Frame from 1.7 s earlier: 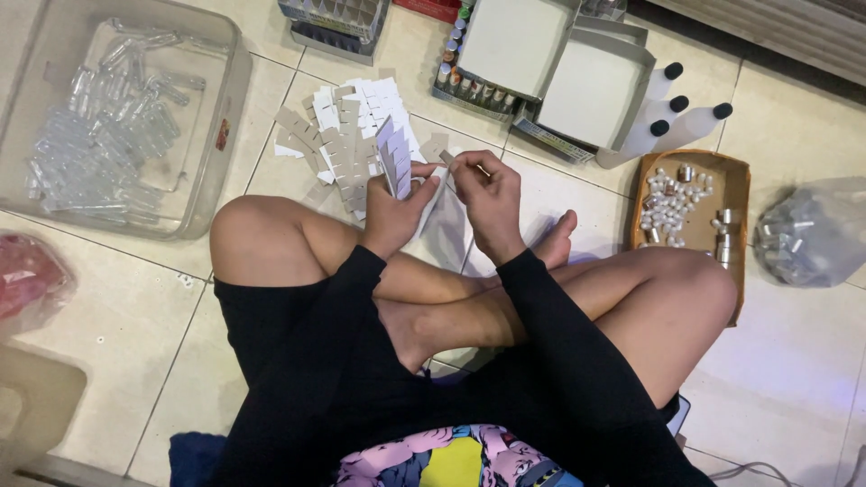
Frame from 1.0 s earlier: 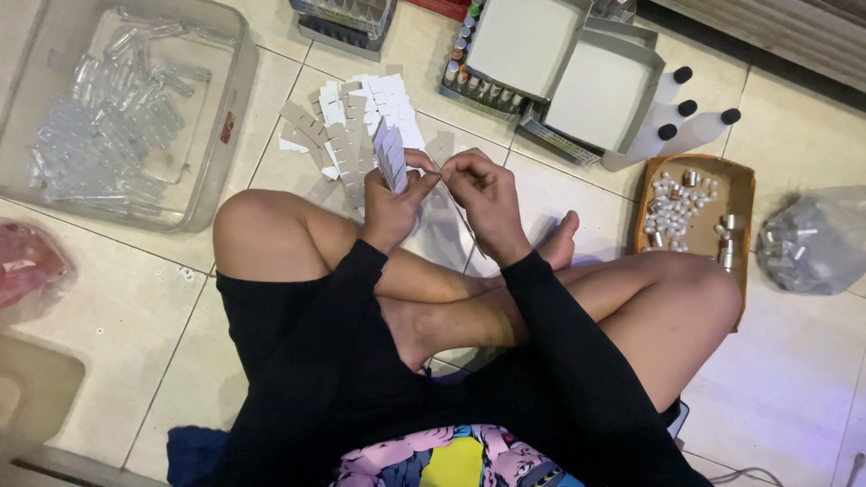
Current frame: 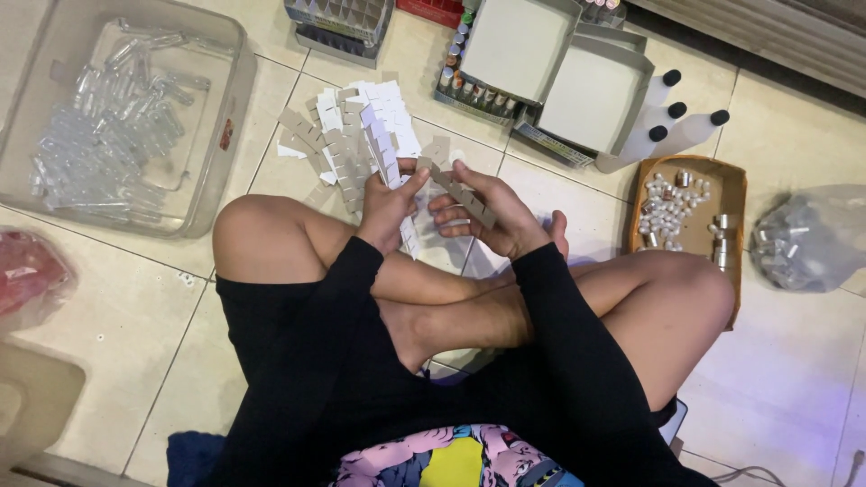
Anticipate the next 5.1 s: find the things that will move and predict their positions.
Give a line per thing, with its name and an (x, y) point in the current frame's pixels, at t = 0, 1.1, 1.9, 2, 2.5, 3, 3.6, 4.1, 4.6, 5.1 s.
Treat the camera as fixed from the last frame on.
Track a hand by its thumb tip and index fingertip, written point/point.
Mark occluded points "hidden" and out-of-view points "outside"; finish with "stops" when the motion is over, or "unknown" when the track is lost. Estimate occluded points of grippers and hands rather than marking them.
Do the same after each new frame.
cardboard divider grid: (386, 162) (389, 169) (405, 158) (406, 160) (406, 161) (407, 162) (409, 163) (412, 164) stops
slotted cardboard strip: (457, 192) (443, 190) (457, 177) (455, 178) (474, 190) (480, 154) (455, 175) (459, 138) (433, 149) (414, 151)
left hand: (430, 170)/(422, 166) (378, 144)/(400, 143) (414, 162)/(422, 160) (422, 167)/(426, 158) (417, 167)/(421, 154) (419, 169)/(424, 154) (421, 172)/(426, 157) (427, 177)/(430, 163) (430, 179)/(431, 165) (432, 180)/(430, 173)
right hand: (453, 161)/(433, 181) (416, 219)/(420, 212) (426, 202)/(431, 201) (424, 205)/(431, 202) (469, 178)/(466, 183) (475, 174)/(479, 155) (456, 182)/(456, 179) (468, 163)/(470, 130) (465, 165)/(459, 146) (454, 170)/(448, 159)

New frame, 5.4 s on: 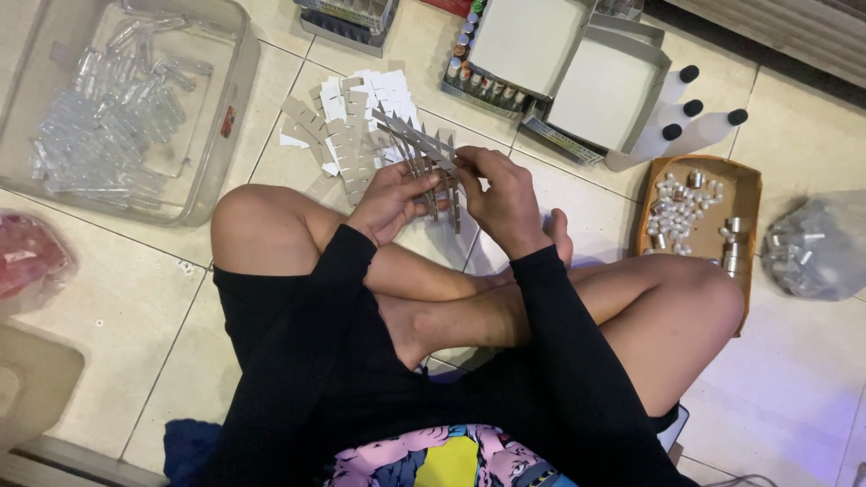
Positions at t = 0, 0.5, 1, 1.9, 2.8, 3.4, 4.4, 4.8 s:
slotted cardboard strip: (421, 141) (418, 140) (421, 142) (421, 148) (426, 148) (425, 150) (425, 150) (433, 156)
right hand: (460, 170)/(457, 158) (457, 173)/(454, 158) (455, 173)/(451, 155) (450, 172)/(448, 161) (442, 165)/(436, 152) (435, 172)/(431, 161) (432, 170)/(430, 165) (475, 162)/(471, 155)

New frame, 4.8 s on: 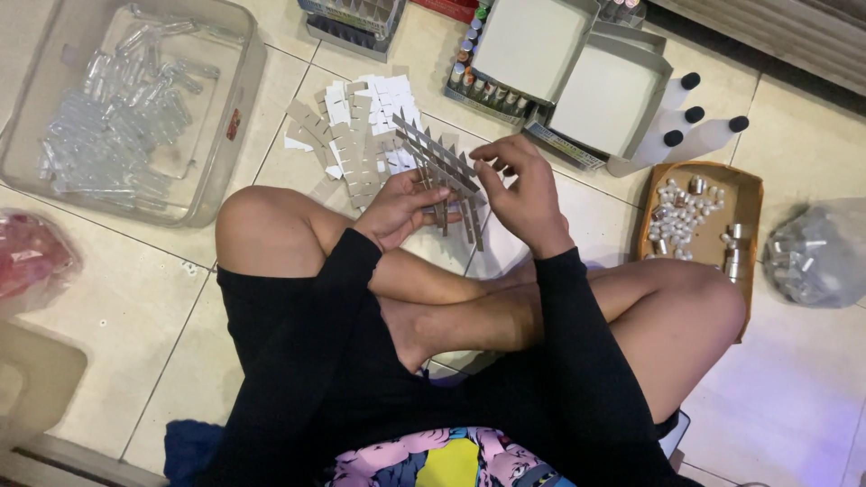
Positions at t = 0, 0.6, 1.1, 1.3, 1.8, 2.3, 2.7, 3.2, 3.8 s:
right hand: (477, 166)/(473, 159) (467, 182)/(468, 180) (459, 184)/(464, 184) (454, 186)/(461, 186) (451, 181)/(455, 178) (438, 174)/(444, 176) (433, 175)/(425, 168) (486, 142)/(478, 124) (453, 189)/(474, 142)

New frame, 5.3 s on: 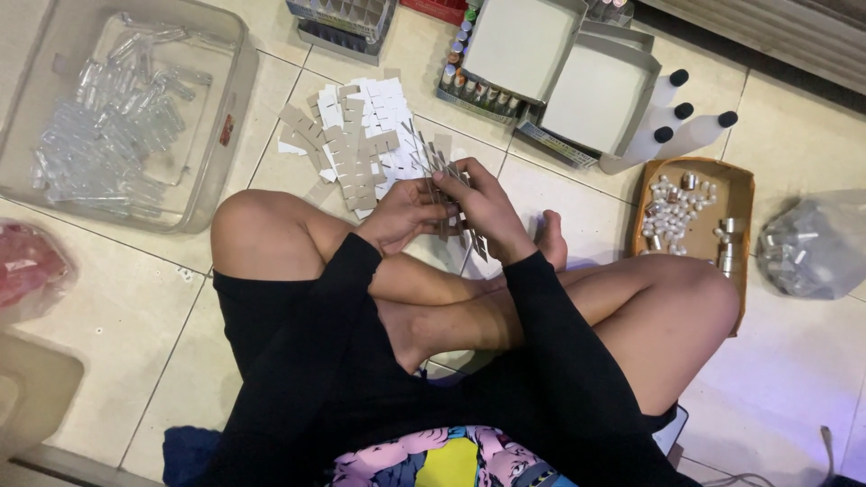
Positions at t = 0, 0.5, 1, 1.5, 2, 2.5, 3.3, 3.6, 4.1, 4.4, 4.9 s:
cardboard divider grid: (441, 184) (441, 187) (434, 177) (436, 177) (436, 183) (407, 178) (414, 202) (414, 206) (423, 210) (441, 206) (423, 186)
left hand: (458, 211)/(457, 196) (462, 207)/(458, 197) (455, 200)/(454, 195) (444, 190)/(446, 186) (442, 187)/(443, 180) (426, 172)/(434, 159) (390, 135)/(416, 176) (352, 128)/(406, 139) (366, 138)/(429, 153) (413, 140)/(446, 157) (391, 137)/(414, 148)
right hand: (435, 172)/(437, 179) (449, 168)/(446, 179) (446, 175)/(440, 155) (440, 175)/(435, 152) (442, 169)/(445, 158) (419, 203)/(416, 181) (417, 208)/(423, 194) (422, 208)/(424, 207) (424, 208)/(425, 205) (441, 198)/(440, 196) (430, 235)/(434, 212)

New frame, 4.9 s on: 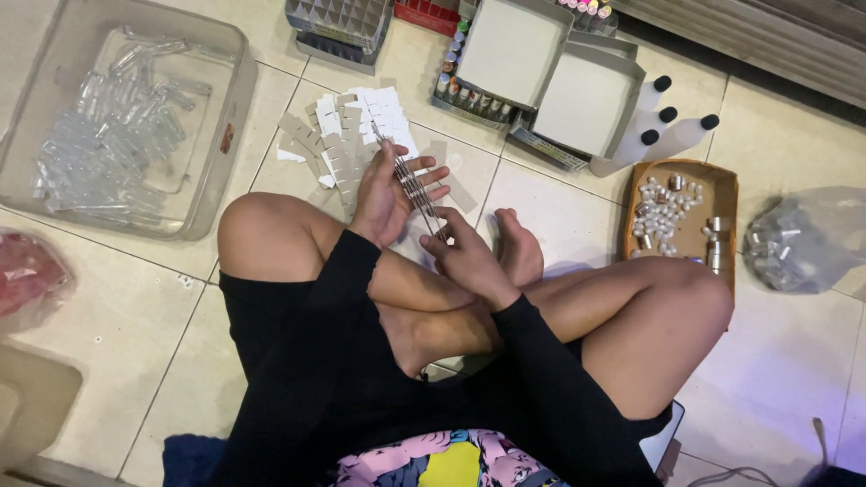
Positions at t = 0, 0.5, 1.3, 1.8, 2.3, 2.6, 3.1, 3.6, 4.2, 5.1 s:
cardboard divider grid: (415, 189) (418, 178) (417, 167) (421, 162) (395, 160) (389, 158) (382, 158) (425, 129) (445, 130) (451, 132)
slotted cardboard strip: (448, 179) (448, 179) (448, 179) (448, 179) (448, 179) (445, 186) (458, 150) (550, 86) (529, 79) (509, 52)
left hand: (383, 142)/(406, 152) (434, 177)/(433, 151) (431, 175)/(430, 146) (428, 183)/(420, 140) (403, 175)/(396, 132) (386, 170)/(385, 133) (379, 178)/(383, 134) (414, 152)/(426, 95) (442, 147)/(441, 96) (449, 151)/(448, 108)
right hand: (424, 237)/(427, 215) (427, 230)/(431, 213) (435, 231)/(432, 233) (434, 230)/(433, 229) (437, 262)/(457, 216) (458, 203)/(476, 185) (485, 187)/(487, 172) (528, 146)/(539, 105) (519, 159)/(514, 129) (505, 164)/(498, 141)

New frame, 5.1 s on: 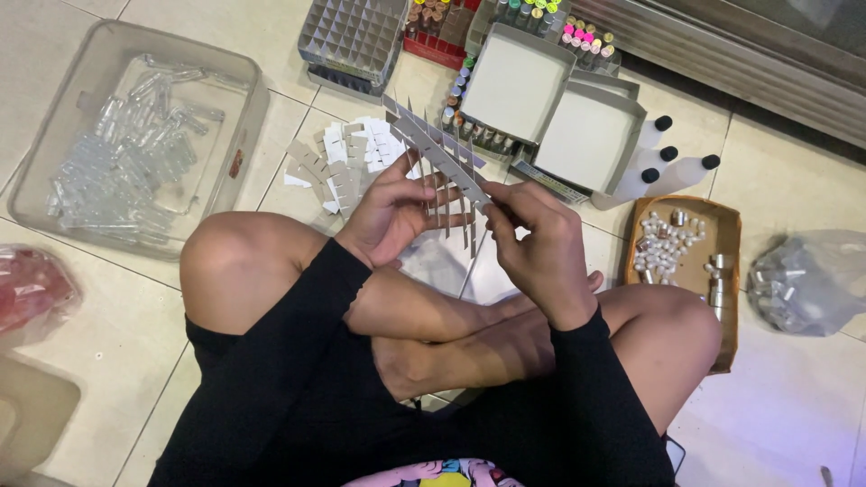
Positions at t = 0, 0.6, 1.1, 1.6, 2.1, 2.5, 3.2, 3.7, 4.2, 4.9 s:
right hand: (490, 207)/(483, 185) (489, 209)/(479, 195) (487, 208)/(477, 196) (490, 205)/(484, 194) (483, 209)/(478, 199) (489, 208)/(481, 203) (479, 202)/(478, 204) (482, 198)/(488, 202) (466, 191)/(474, 200) (464, 194)/(472, 197)

